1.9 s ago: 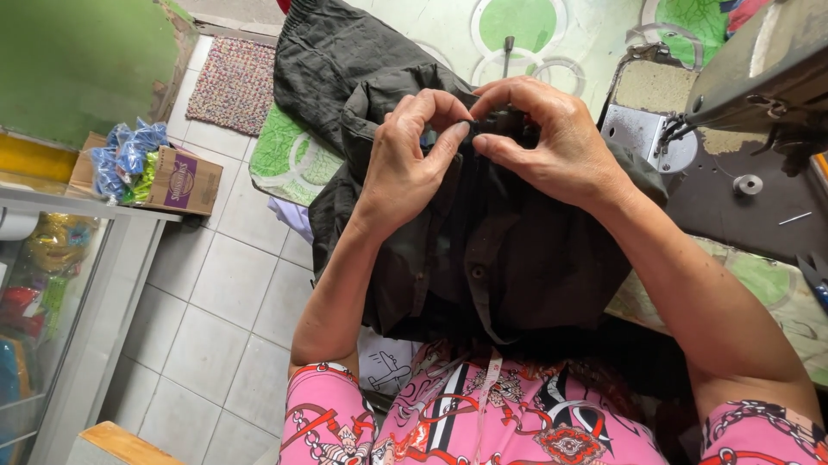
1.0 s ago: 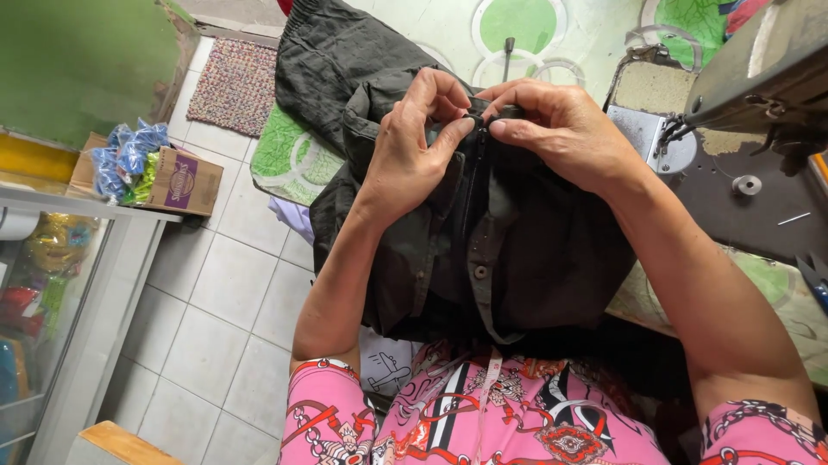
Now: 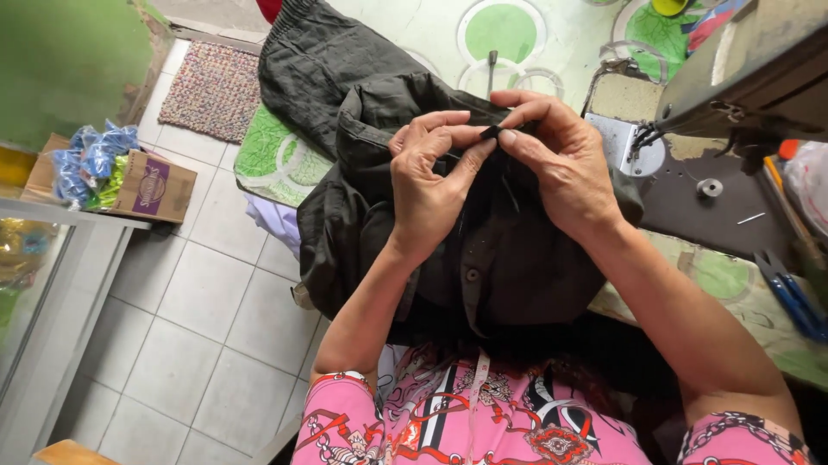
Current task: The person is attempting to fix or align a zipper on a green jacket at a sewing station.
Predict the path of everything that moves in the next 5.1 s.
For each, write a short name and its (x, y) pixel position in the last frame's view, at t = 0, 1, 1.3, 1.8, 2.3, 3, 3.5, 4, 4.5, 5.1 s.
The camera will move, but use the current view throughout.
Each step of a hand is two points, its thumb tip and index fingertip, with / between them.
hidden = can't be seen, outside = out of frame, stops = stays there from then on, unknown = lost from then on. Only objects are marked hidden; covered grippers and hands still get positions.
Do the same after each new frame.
dark green jacket: (466, 213) (459, 185) (448, 198) (445, 200) (436, 195) (432, 199) (435, 199) stops
blue-handled thread snips: (784, 288) (784, 288) (744, 261) (669, 211) (617, 192) stops
left hand: (496, 144)/(487, 133) (577, 176)/(577, 166) (571, 180)/(568, 176) (571, 187)/(568, 186) (569, 190)/(570, 187) (570, 191)/(569, 189) (568, 192)/(566, 188) (567, 193)/(567, 188) (566, 193)/(569, 186) (574, 198)/(572, 190)
right hand: (505, 132)/(508, 124) (678, 233)/(696, 201) (785, 292)/(788, 276) (640, 224)/(645, 206) (592, 206)/(609, 204) (593, 209)/(611, 211) (589, 203)/(606, 201) (589, 202)/(608, 202) (587, 201)/(605, 200) (586, 200)/(597, 205)

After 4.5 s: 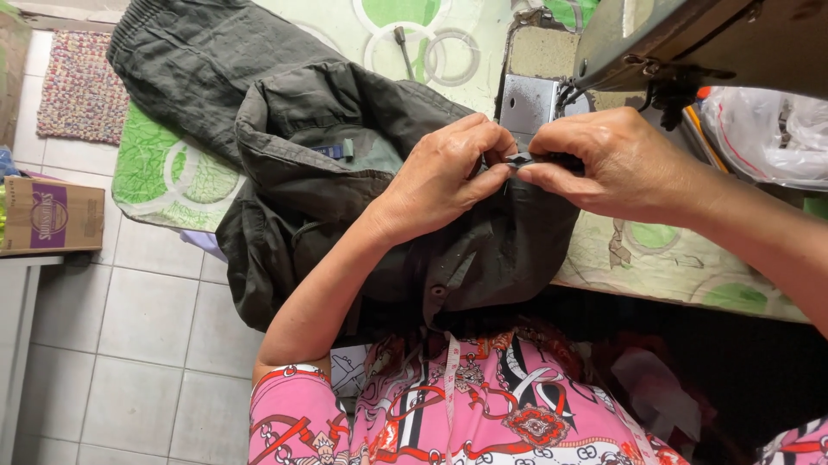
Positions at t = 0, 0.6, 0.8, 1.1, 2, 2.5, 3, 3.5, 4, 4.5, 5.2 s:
dark green jacket: (362, 194) (367, 191) (370, 188) (370, 187) (369, 183) (414, 228) (396, 236) (381, 229) (387, 220) stops
blue-handled thread snips: (549, 161) (552, 164) (549, 166) (549, 167) (587, 168) (612, 185) (646, 210) stops
left hand: (502, 168)/(503, 160) (511, 171)/(508, 163) (512, 172)/(509, 162) (510, 172)/(509, 162) (493, 153)/(490, 150) (449, 152)/(444, 150) (416, 167)/(417, 146) (357, 214)/(349, 201) (367, 139)/(364, 140) (372, 145)/(368, 144) (391, 159)/(378, 140)
right hand: (525, 172)/(544, 167) (525, 171)/(536, 174) (523, 174)/(537, 170) (519, 173)/(534, 172) (584, 181)/(579, 156) (516, 173)/(517, 134) (446, 137)/(447, 133) (422, 156)/(424, 150) (404, 156)/(404, 153) (404, 152)/(404, 151) (397, 150)/(397, 149)

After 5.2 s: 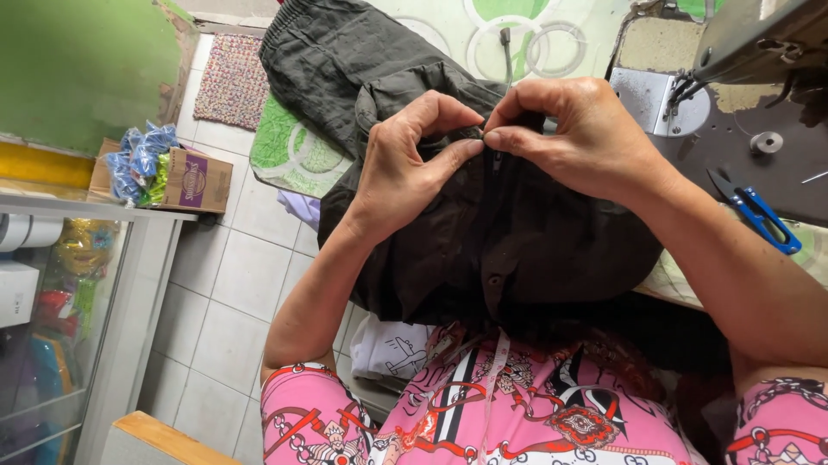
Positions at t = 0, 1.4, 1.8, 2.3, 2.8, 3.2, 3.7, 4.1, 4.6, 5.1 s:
dark green jacket: (472, 200) (474, 204) (473, 203) (475, 204) (474, 204) (474, 204) (475, 208) (470, 206) (462, 202) (456, 209)
left hand: (483, 144)/(474, 125) (476, 136)/(470, 143) (483, 156)/(475, 145) (485, 156)/(475, 152) (485, 157)/(479, 155) (486, 158)/(472, 154) (481, 160)/(462, 150) (474, 132)/(452, 114) (469, 129)/(451, 116) (478, 146)/(451, 129)
right hand: (490, 136)/(490, 136) (491, 146)/(496, 148) (494, 154)/(493, 157) (505, 157)/(500, 158) (505, 152)/(500, 154) (503, 150)/(500, 153) (516, 175)/(512, 124) (521, 137)/(515, 111) (499, 149)/(488, 117) (482, 147)/(486, 138)

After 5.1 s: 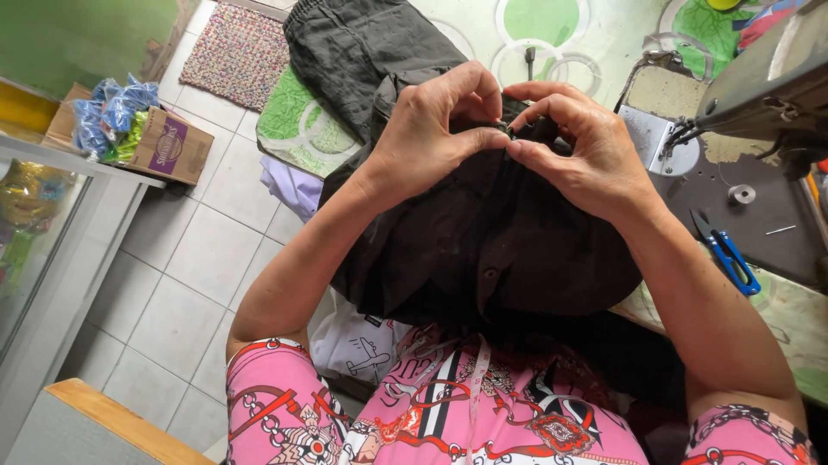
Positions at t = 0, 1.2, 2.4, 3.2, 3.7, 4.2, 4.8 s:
dark green jacket: (476, 200) (461, 207) (467, 207) (508, 217) stops
left hand: (510, 142)/(491, 120) (490, 125)/(481, 116) (467, 185)/(457, 166) (533, 178)/(515, 162) (521, 175)/(516, 167) (520, 170)/(521, 158) (544, 178)/(533, 172)
right hand: (509, 145)/(515, 137) (500, 154)/(508, 150) (513, 127)/(478, 139) (587, 199)/(588, 164) (583, 205)/(567, 174) (588, 200)/(579, 173) (587, 198)/(580, 173)

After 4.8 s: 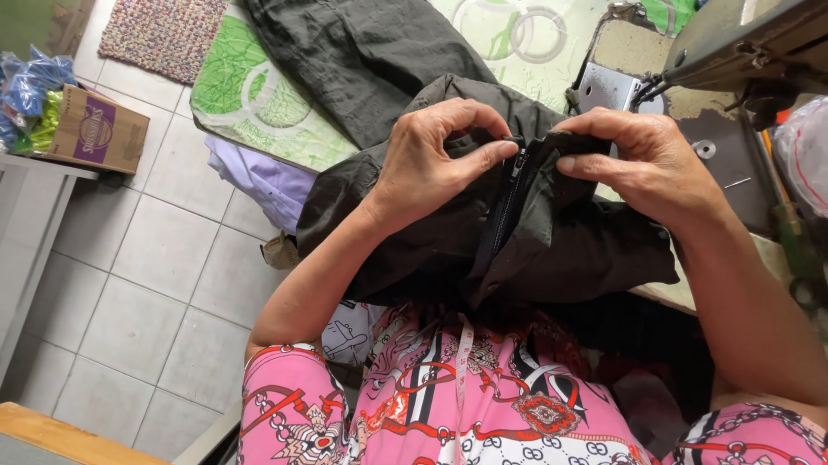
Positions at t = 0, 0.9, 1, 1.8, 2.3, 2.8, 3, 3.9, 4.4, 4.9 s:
left hand: (516, 147)/(504, 140) (511, 147)/(506, 147) (497, 154)/(505, 144) (499, 150)/(490, 133) (504, 155)/(495, 132) (514, 166)/(507, 159) (514, 168)/(507, 155) (509, 168)/(491, 154) stops
right hand: (559, 167)/(551, 140) (517, 156)/(517, 142) (520, 151)/(523, 146) (518, 158)/(519, 161) (521, 154)/(526, 155) (521, 161)/(521, 157) (522, 162)/(520, 157) (528, 165)/(532, 142) (554, 176)/(551, 157) (550, 173)/(547, 159)

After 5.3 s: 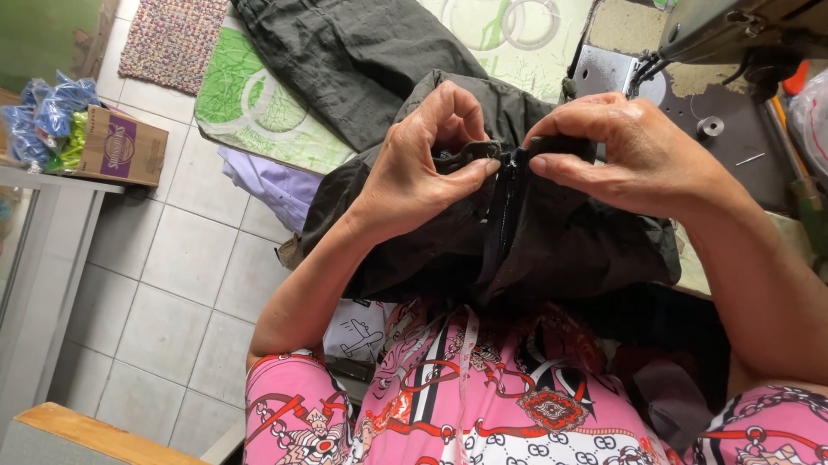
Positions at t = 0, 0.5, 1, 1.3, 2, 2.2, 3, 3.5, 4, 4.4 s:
left hand: (493, 162)/(474, 142) (493, 164)/(477, 143) (500, 169)/(483, 143) (496, 160)/(482, 152) (503, 157)/(490, 148) (502, 174)/(493, 151) (500, 167)/(479, 150) (508, 150)/(488, 125) (508, 160)/(494, 136) (512, 165)/(501, 136)
right hand: (535, 165)/(527, 152) (514, 179)/(513, 158) (515, 166)/(510, 158) (512, 172)/(507, 168) (512, 160)/(515, 157) (513, 164)/(515, 161) (530, 189)/(530, 153) (541, 148)/(557, 162) (523, 165)/(520, 153) (528, 165)/(526, 157)

